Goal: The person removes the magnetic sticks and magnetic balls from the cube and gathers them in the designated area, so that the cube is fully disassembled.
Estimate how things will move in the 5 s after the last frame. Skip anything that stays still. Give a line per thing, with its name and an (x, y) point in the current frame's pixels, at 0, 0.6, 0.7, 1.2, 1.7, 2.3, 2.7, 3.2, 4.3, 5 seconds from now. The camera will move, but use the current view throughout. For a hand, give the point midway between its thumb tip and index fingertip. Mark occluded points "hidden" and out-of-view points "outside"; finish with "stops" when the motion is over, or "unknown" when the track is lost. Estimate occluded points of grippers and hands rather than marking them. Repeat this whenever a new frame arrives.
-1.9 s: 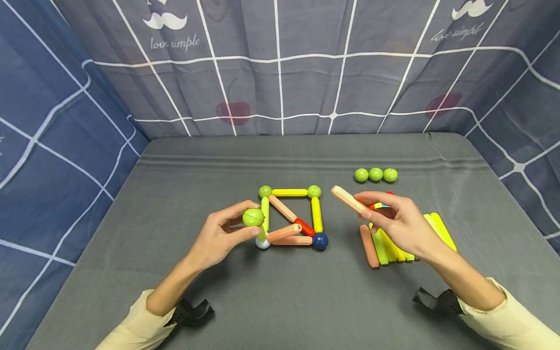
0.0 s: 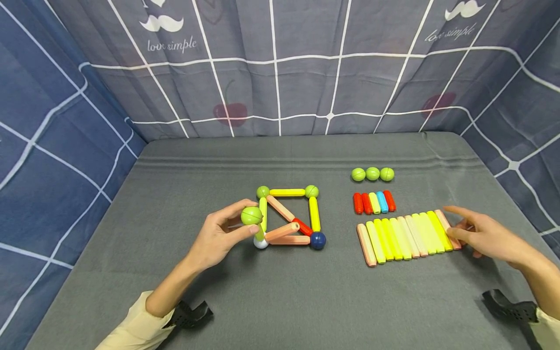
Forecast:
long peach magnetic stick: (282, 231) (282, 231) (282, 231) (282, 231) (282, 234) (286, 236) (313, 226) (362, 225) (459, 226) (455, 226)
right hand: (446, 222) (406, 218) (385, 222) (300, 232) (292, 236) (292, 238) (319, 222) (368, 208) (458, 211) (454, 209)

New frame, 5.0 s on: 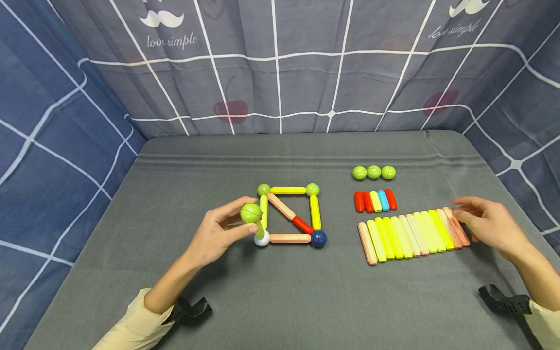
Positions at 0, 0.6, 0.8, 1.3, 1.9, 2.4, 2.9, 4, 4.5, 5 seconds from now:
green magnetic ball: (250, 213) (256, 212) (256, 212) (256, 212) (260, 217) (263, 217) (298, 202) (404, 170) stops
left hand: (255, 216) (257, 214) (260, 222) (263, 228) (264, 230) (265, 228) (262, 230) (265, 228) (268, 231) (266, 240)
right hand: (456, 208) (387, 204) (351, 206) (279, 208) (253, 218) (255, 218) (291, 201) (404, 166) (405, 166) (376, 165)

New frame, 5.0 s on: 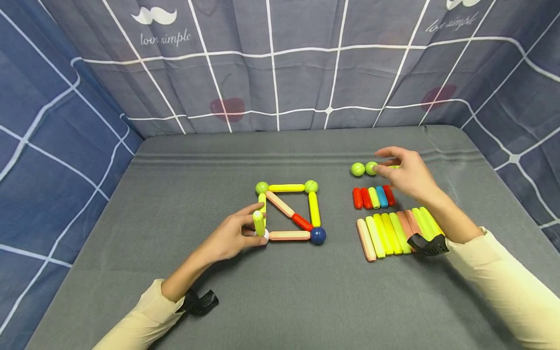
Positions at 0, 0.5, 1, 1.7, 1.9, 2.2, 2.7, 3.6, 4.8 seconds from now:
long lime-yellow magnetic stick: (259, 223) (259, 223) (261, 221) (278, 213) (287, 216) (312, 211) (398, 202) (464, 218) (462, 219)
right hand: (374, 162) (284, 210) (254, 227) (268, 209) (278, 210) (312, 199) (397, 187) (463, 203) (363, 224)

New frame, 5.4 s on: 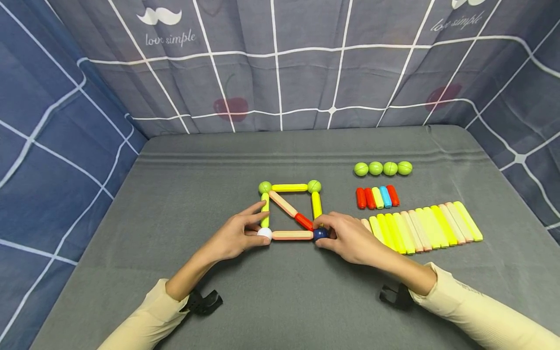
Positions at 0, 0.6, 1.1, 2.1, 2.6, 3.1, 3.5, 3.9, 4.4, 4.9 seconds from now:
dark blue magnetic ball: (321, 235) (321, 237) (323, 239) (325, 244) (392, 183) (421, 169) stops
right hand: (314, 240) (315, 240) (317, 242) (319, 246) (388, 181) (421, 164) (421, 163) (402, 168) (318, 206) (309, 207)

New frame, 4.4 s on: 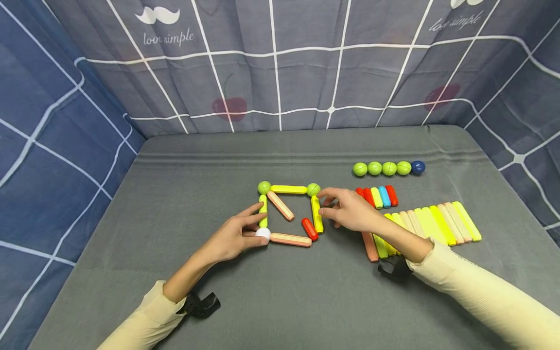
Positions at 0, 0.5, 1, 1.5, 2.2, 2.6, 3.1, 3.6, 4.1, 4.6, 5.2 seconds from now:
long yellow magnetic stick: (317, 214) (316, 215) (317, 219) (333, 214) (470, 205) (475, 219) stops
right hand: (317, 206) (308, 207) (312, 209) (329, 205) (468, 195) (477, 208) (476, 208) (433, 199) (325, 225) (304, 230) (305, 234)

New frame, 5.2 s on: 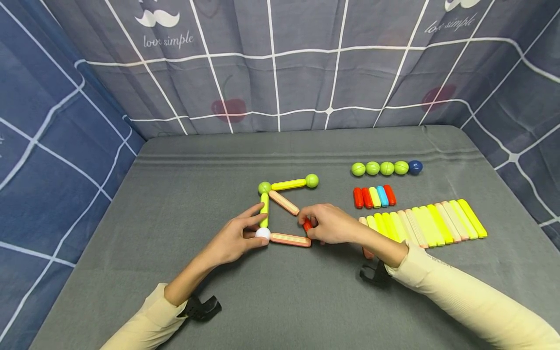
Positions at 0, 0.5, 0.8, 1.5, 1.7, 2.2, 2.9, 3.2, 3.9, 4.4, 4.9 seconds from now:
short red magnetic stick: (308, 227) (313, 224) (350, 203) (400, 194) stops
long peach magnetic stick: (291, 239) (291, 239) (291, 239) (291, 239) (291, 239) (291, 239) (289, 243) (301, 244) (361, 233) (464, 203) (481, 217)
right hand: (304, 233) (310, 229) (345, 203) (397, 191) (395, 188) (322, 229) (286, 245) (298, 245) (358, 228) (464, 195) (490, 211)

